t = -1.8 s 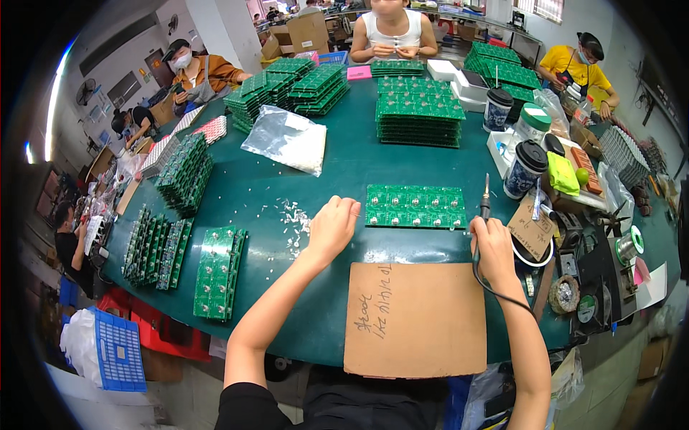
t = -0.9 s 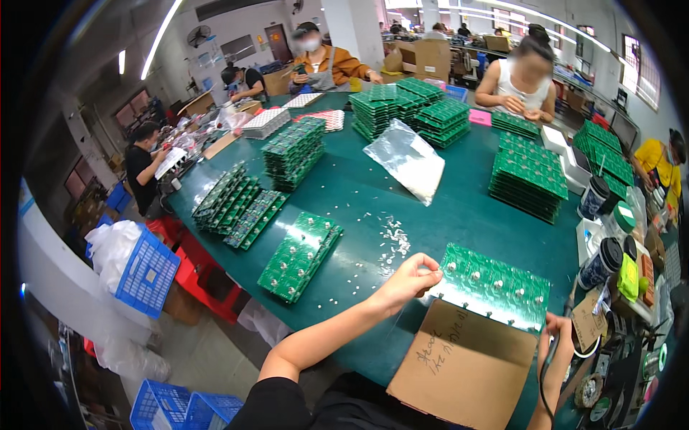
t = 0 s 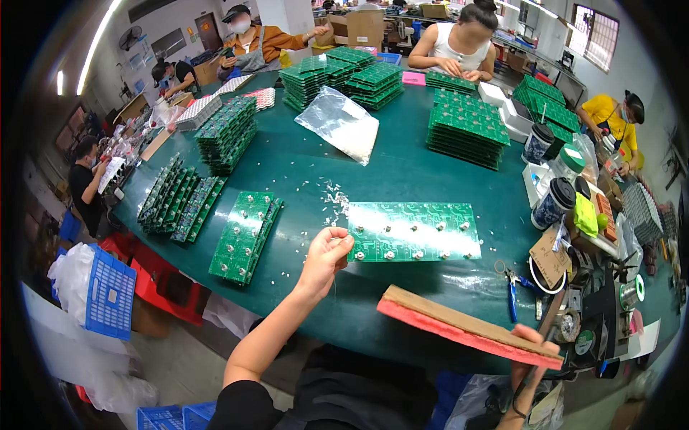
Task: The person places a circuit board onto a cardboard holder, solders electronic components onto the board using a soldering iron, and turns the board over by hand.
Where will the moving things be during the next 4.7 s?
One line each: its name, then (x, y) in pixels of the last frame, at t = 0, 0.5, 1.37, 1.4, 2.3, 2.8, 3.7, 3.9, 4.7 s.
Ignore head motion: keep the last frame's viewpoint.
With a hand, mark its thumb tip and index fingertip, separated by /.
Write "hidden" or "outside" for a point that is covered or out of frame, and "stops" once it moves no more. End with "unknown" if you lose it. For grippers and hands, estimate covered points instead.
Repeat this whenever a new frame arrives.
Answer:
green circuit board panel: (412, 231) hidden hidden hidden (439, 318) (435, 320) (435, 327) stops
cardboard holder with red foam backing: (467, 328) (435, 292) (430, 296) (431, 295) (437, 316) stops
soldering iron: (541, 349) (541, 316) (524, 316) (525, 315) (517, 320) (506, 320) (422, 324) (418, 321) (413, 316)
thin solder wire: (335, 287) hidden hidden hidden hidden hidden (398, 278) (401, 282) (401, 283)
left hand: (348, 237)/(344, 235) (372, 280)/(370, 267) (366, 291)/(370, 281) (366, 291)/(371, 280) (384, 297)/(395, 298) (374, 297)/(400, 294) (387, 280)/(388, 276) (388, 285)/(387, 281) (390, 289)/(395, 282)
right hand: (540, 360)/(539, 351) (521, 297)/(536, 302) (508, 300)/(514, 307) (508, 300)/(515, 307) (499, 341)/(505, 339) (494, 342)/(496, 340) (421, 342)/(428, 327) (417, 338)/(424, 323) (411, 336)/(418, 316)

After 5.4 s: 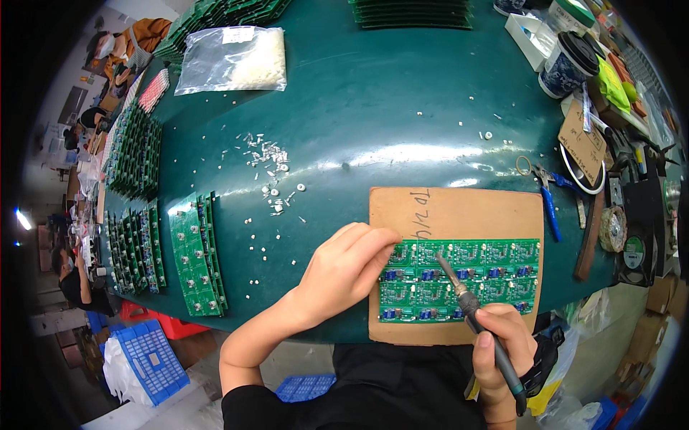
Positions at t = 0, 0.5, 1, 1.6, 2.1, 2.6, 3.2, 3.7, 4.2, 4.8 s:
soldering iron: (472, 307) (458, 296) (464, 296) (507, 302) (497, 296) (499, 296) (536, 301) (521, 292) (526, 290) (542, 260)
thin solder wire: (405, 243) (428, 242) (428, 244) (429, 238) (458, 244) (460, 245) (469, 241) (489, 242) stops
left hand: (385, 253)/(392, 245) (410, 249)/(414, 242) (411, 253)/(417, 246) (410, 249)/(417, 238) (441, 252)/(445, 243) (443, 251)/(450, 244) (446, 249)/(455, 242) (471, 250)/(478, 242) stops
right hand: (476, 330)/(481, 311) (460, 322)/(465, 300) (470, 322)/(473, 300) (512, 324)/(514, 306) (502, 317)/(507, 300) (501, 320)/(506, 300) (542, 321)/(542, 306) (523, 313)/(527, 298) (532, 310)/(534, 296) (561, 274)/(547, 262)

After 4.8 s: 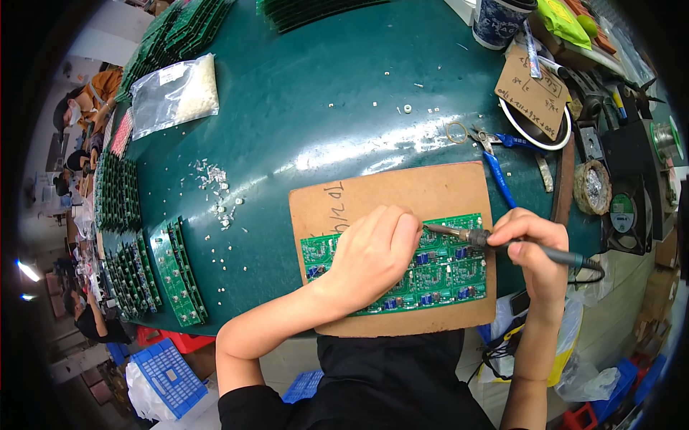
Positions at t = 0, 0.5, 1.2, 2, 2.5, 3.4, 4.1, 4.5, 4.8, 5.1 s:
green circuit board panel: (407, 273) (407, 273) (420, 282) (382, 252) stops
soldering iron: (484, 239) (509, 280) (522, 286) (498, 308) (488, 295) (577, 263) (455, 306) (463, 306) (463, 307) (462, 318)
thin solder wire: (423, 226) (434, 227) (449, 242) (444, 250) (449, 245) (445, 250) (412, 256) (418, 255) (417, 254) (395, 254)
left hand: (406, 234)/(409, 228) (419, 237)/(422, 222) (434, 246)/(438, 236) (429, 261)/(433, 253) (433, 252)/(438, 249) (413, 258)/(425, 249) (396, 262)/(399, 259) (400, 261)/(405, 258) (399, 259)/(404, 256) (371, 265)/(375, 259)
right hand: (511, 254)/(494, 241) (529, 300)/(522, 284) (536, 315)/(532, 291) (514, 327)/(509, 313) (499, 315)/(496, 301) (578, 252)/(580, 236) (466, 324)/(465, 310) (471, 327)/(469, 313) (473, 327)/(470, 313) (477, 340)/(472, 325)

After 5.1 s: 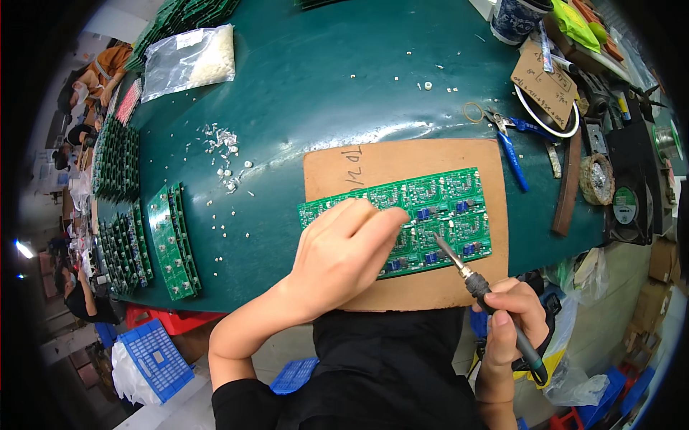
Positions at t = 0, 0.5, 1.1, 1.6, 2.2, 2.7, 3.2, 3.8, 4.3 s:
soldering iron: (479, 288) (435, 284) (444, 284) (453, 284) (399, 289) (400, 289) (402, 296) (352, 293) (354, 292)
thin solder wire: (412, 219) (393, 232) (395, 229) (394, 230) (355, 240) (361, 239) (333, 238) (325, 238) (327, 240)
left hand: (386, 230)/(392, 222) (377, 241)/(379, 234) (379, 239)/(382, 233) (376, 239)/(381, 232) (342, 246)/(343, 241) (347, 245)/(348, 239) (319, 250)/(318, 242) stops
right hand: (494, 311)/(489, 296) (443, 305)/(442, 290) (448, 305)/(448, 289) (460, 308)/(460, 293) (413, 310)/(408, 294) (407, 313)/(403, 295) (411, 319)/(410, 300) (363, 316)/(354, 298) (368, 315)/(358, 299)

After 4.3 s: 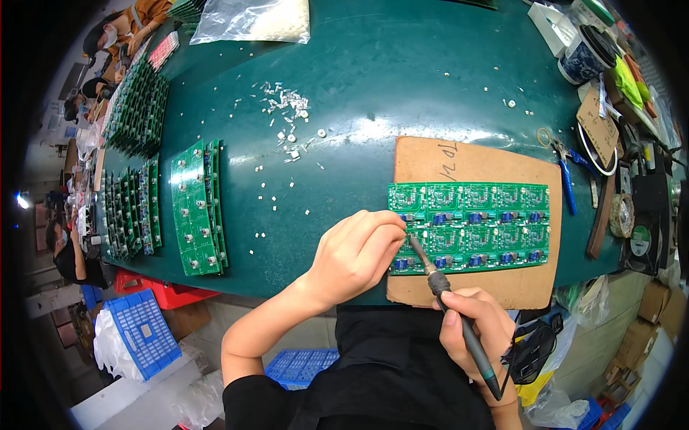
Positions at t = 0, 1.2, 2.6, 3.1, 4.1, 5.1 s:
green circuit board panel: (469, 228) (488, 238) (468, 245) stops
soldering iron: (440, 287) (592, 256) (561, 289) (558, 297) (558, 282) (550, 281)
thin solder wire: (408, 230) hidden (470, 310) (470, 320) hidden hidden
small metal component: hidden (538, 202) (499, 317) (498, 326) (516, 298) (513, 295)
left hand: (394, 240)/(398, 235) (378, 237)/(372, 221) (492, 320)/(494, 303) (491, 326)/(488, 322) (357, 244)/(353, 227) (363, 256)/(358, 226)
right hand: (448, 312)/(450, 294) (562, 272)/(574, 260) (499, 321)/(523, 324) (495, 332)/(523, 331) (516, 304)/(530, 304) (510, 311)/(521, 303)

